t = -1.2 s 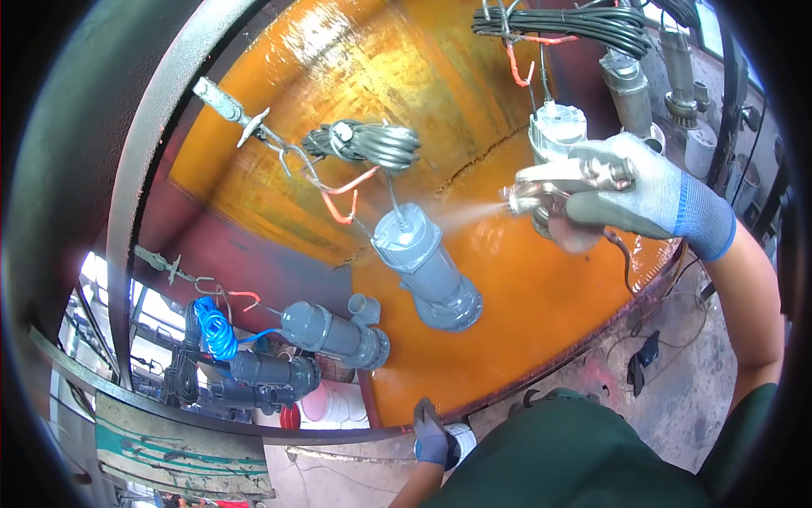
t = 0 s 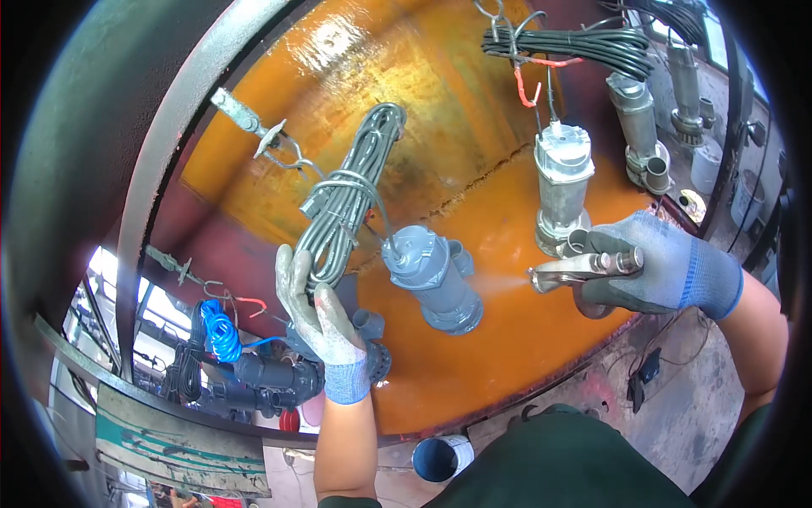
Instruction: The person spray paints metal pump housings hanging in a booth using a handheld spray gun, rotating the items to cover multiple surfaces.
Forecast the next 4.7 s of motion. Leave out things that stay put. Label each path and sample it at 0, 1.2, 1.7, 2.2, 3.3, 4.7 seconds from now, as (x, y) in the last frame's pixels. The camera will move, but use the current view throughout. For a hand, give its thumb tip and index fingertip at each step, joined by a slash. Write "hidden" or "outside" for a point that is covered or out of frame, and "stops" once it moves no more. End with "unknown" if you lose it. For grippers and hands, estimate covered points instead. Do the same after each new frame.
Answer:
metal spray gun: (584, 271) (545, 244) (553, 294) (482, 323) (587, 368) (498, 179)
gray-blue pump housing: (433, 279) (430, 275) (435, 275) (411, 282) (444, 286) (420, 278)
coiled gray power cable: (351, 193) (351, 196) (357, 193) (345, 199) (350, 212) (302, 234)
left hand: (320, 286)/(301, 252) (262, 264)/(264, 252) (263, 258)/(265, 246) (265, 267)/(261, 256) (342, 214)/(328, 176) (277, 261)/(283, 235)
right hand: (592, 290)/(592, 272) (561, 263)/(555, 247) (574, 312)/(584, 282) (505, 352)/(508, 320) (588, 383)/(590, 365) (510, 213)/(516, 200)

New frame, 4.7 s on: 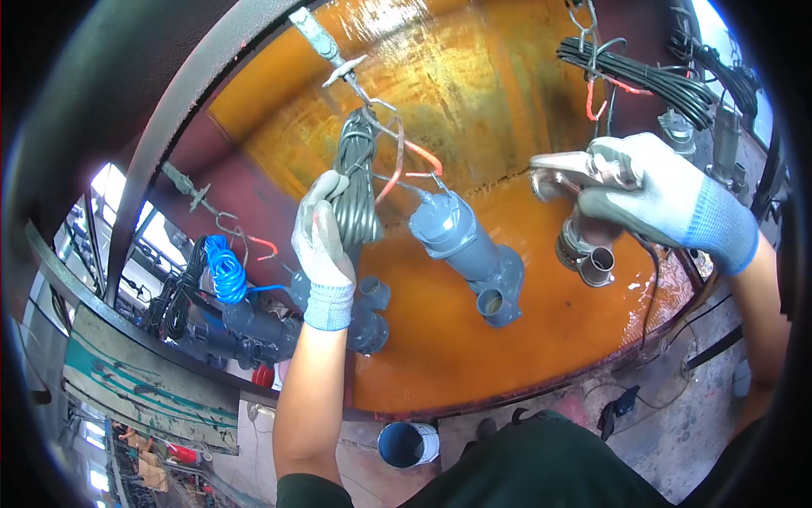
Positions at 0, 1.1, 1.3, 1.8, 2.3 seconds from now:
metal spray gun: (581, 175) (586, 310) (556, 350) (619, 268) (594, 379)
gray-blue pump housing: (469, 254) (455, 273) (462, 275) (481, 271) (483, 263)
coiled gray power cable: (355, 180) (392, 180) (400, 176) (382, 195) (357, 182)
left hand: (322, 202)/(330, 178) (398, 177)/(405, 149) (413, 168)/(417, 141) (335, 173)/(355, 157) (310, 199)/(314, 179)
right hand: (588, 209)/(589, 199) (586, 340)/(589, 326) (564, 366)/(570, 352) (615, 296)/(618, 282) (593, 396)/(595, 386)

